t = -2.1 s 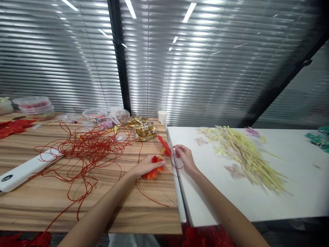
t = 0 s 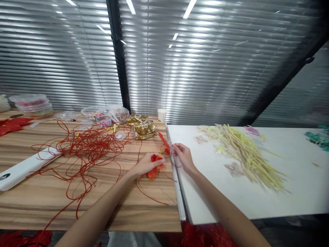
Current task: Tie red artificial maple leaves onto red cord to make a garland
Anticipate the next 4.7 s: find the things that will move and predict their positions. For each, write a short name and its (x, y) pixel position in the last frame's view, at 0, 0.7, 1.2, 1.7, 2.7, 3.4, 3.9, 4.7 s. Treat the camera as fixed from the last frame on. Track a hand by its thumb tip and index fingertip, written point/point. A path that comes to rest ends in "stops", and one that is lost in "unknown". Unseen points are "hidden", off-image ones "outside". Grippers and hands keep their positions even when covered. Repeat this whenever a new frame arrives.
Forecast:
red-orange artificial maple leaf: (154, 167) (154, 166) (151, 161) (151, 163) (155, 176) (147, 158) (149, 164) (147, 169)
small red artificial maple leaf: (164, 143) (165, 143) (162, 140) (160, 138) (161, 145) (158, 130) (164, 140) (165, 143)
left hand: (166, 161)/(165, 161) (165, 158)/(165, 158) (160, 152)/(159, 151) (160, 154)/(161, 154) (166, 172)/(169, 171) (156, 147)/(159, 151) (160, 154)/(162, 154) (162, 152)/(163, 157)
right hand: (173, 145)/(172, 148) (176, 143)/(174, 146) (182, 141)/(179, 143) (182, 141)/(180, 142) (182, 141)/(179, 142) (181, 141)/(179, 143) (176, 143)/(173, 144) (167, 151)/(165, 152)

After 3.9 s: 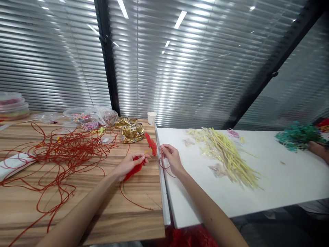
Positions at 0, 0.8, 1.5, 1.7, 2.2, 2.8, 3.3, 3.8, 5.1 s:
red-orange artificial maple leaf: (135, 169) (133, 174) (139, 174) (142, 175) (148, 180) (150, 181) (151, 180) (151, 179) (148, 179)
small red artificial maple leaf: (151, 144) (152, 147) (144, 147) (136, 141) (143, 141) (135, 147) (138, 144) (139, 143) (138, 146)
length of red cord: (160, 161) (156, 170) (154, 159) (151, 157) (154, 160) (153, 159) stops
left hand: (146, 158)/(149, 159) (148, 156)/(149, 161) (148, 155)/(150, 156) (148, 157)/(149, 156) (151, 163)/(154, 160) (151, 163)/(153, 161) (151, 163)/(152, 161) (151, 164)/(153, 161) (149, 162)/(151, 162)
right hand: (163, 146)/(160, 147) (153, 155)/(152, 156) (152, 155)/(151, 156) (153, 154)/(151, 155) (152, 159)/(150, 161) stops

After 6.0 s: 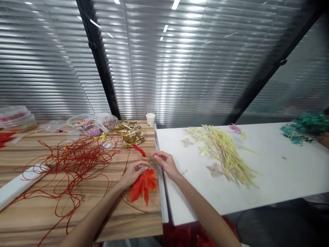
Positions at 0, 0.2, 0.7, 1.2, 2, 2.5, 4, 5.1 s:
red-orange artificial maple leaf: (144, 184) (145, 184) (147, 183) (146, 184) (149, 183) (153, 183) (124, 156) (148, 190)
small red artificial maple leaf: (139, 150) (138, 153) (135, 152) (136, 152) (138, 163) (147, 156) (141, 149) (156, 155)
length of red cord: (153, 157) (150, 161) (150, 162) (149, 162) (148, 166) (149, 165) (159, 151) (157, 210)
left hand: (148, 168)/(149, 165) (148, 168)/(149, 166) (148, 168)/(150, 166) (148, 168)/(150, 167) (146, 167)/(145, 173) (149, 167)/(148, 172) (134, 158)/(134, 160) (154, 171)/(155, 173)
right hand: (155, 157)/(154, 157) (153, 161)/(151, 162) (150, 165)/(152, 166) (150, 164)/(151, 165) (149, 165)/(146, 166) (150, 164)/(149, 168) (180, 145)/(180, 147) (196, 237)/(191, 228)

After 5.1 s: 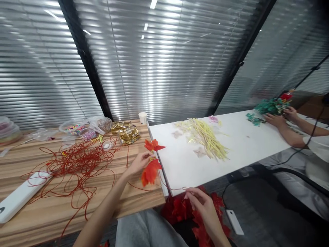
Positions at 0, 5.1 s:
left hand: (153, 157)/(154, 160) (56, 160)/(53, 156)

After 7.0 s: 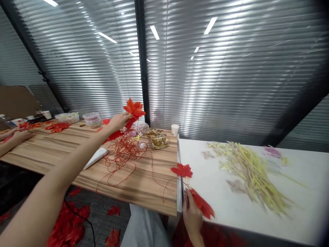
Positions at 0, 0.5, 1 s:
bunch of red maple leaves: (125, 118) (127, 144) (127, 150)
left hand: (129, 120)/(132, 116) (138, 152)/(139, 142) (141, 162)/(140, 156)

